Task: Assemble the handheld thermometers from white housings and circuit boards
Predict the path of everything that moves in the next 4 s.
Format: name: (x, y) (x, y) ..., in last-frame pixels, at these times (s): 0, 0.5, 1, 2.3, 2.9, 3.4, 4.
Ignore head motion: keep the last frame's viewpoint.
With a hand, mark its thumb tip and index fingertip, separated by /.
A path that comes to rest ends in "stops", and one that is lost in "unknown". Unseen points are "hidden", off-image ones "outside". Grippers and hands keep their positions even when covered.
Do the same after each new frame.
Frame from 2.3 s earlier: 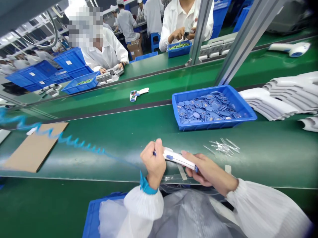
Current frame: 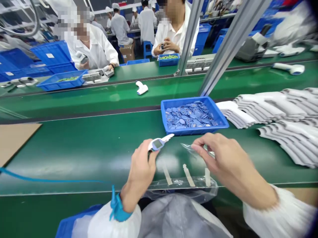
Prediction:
thermometer body with circuit board: (159, 143) (161, 147) (170, 152) (171, 166) (145, 146) (160, 145) (164, 147)
white housing half shell: hidden (252, 116) (204, 146) (174, 162) (149, 143) (162, 142) (166, 144)
left hand: (156, 149)/(158, 146) (154, 150)/(152, 148) (166, 142)/(174, 148) (180, 168)/(173, 163) (148, 151)/(145, 147) (169, 148)/(167, 143) (167, 150)/(168, 149)
right hand: (194, 146)/(196, 152) (238, 114)/(245, 116) (210, 158)/(209, 146) (171, 138)/(172, 155) (169, 118)/(169, 119) (172, 136)/(169, 133) (174, 144)/(170, 141)

